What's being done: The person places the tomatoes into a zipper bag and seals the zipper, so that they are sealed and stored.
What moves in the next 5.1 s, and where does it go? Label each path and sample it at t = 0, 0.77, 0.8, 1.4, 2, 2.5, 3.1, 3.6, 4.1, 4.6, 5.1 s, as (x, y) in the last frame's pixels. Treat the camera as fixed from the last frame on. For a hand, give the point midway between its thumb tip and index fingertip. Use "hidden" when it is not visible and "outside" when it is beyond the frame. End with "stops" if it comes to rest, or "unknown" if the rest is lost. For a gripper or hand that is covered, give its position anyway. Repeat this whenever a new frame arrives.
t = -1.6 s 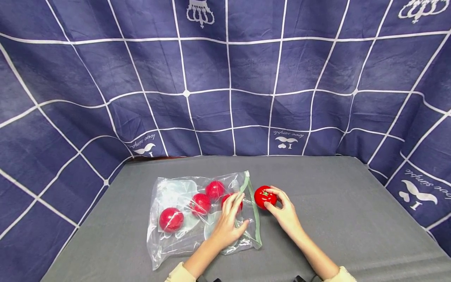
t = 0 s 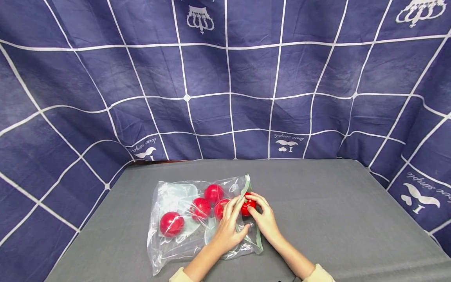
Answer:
red tomato: (248, 205) (242, 202) (242, 202) (236, 205) stops
left hand: (245, 215) (245, 215) (245, 215) (246, 216) (245, 215) (246, 215) (245, 212) (248, 209) (242, 192) (243, 178) (242, 178)
right hand: (244, 205) (248, 198) (248, 198) (247, 198) (246, 198) (251, 198) (260, 224) (254, 237) stops

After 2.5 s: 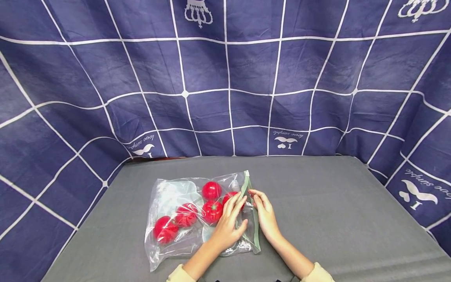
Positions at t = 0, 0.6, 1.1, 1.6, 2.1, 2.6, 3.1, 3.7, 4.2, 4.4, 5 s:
red tomato: (233, 202) (233, 202) (233, 202) (233, 202) (233, 202) (233, 202) (234, 207) (241, 217) (245, 215) (247, 214) (255, 211)
clear zipper bag with green seal: (202, 219) (202, 219) (201, 219) (202, 218) (204, 217) (206, 217) (206, 217) (211, 223) (213, 226) (215, 227) (224, 234)
left hand: (245, 212) (245, 210) (248, 207) (241, 189) (243, 175) (241, 175) (238, 174) (214, 176) (207, 183) (204, 186) (210, 201)
right hand: (250, 195) (259, 221) (253, 234) (253, 232) (252, 231) (252, 235) (253, 239) (267, 232) (273, 221) (275, 215) (281, 203)

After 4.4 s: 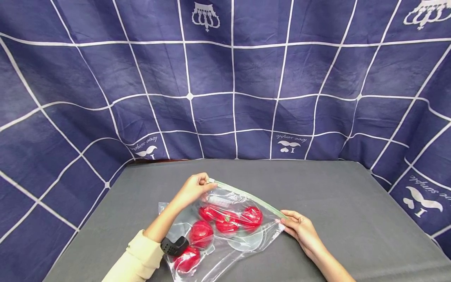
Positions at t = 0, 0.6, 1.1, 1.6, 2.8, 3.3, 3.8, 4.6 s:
red tomato: (252, 218) (260, 215) (264, 215) (264, 215) (272, 212) (274, 212) (268, 223) (263, 223)
clear zipper bag with green seal: (218, 230) (228, 238) (235, 239) (236, 238) (236, 240) (238, 241) (236, 238) (234, 239)
left hand: (208, 189) (215, 204) (224, 212) (221, 203) (227, 197) (230, 194) (211, 188) (203, 197)
right hand: (279, 220) (285, 207) (282, 198) (281, 188) (223, 191) (227, 190) (255, 194) (282, 193)

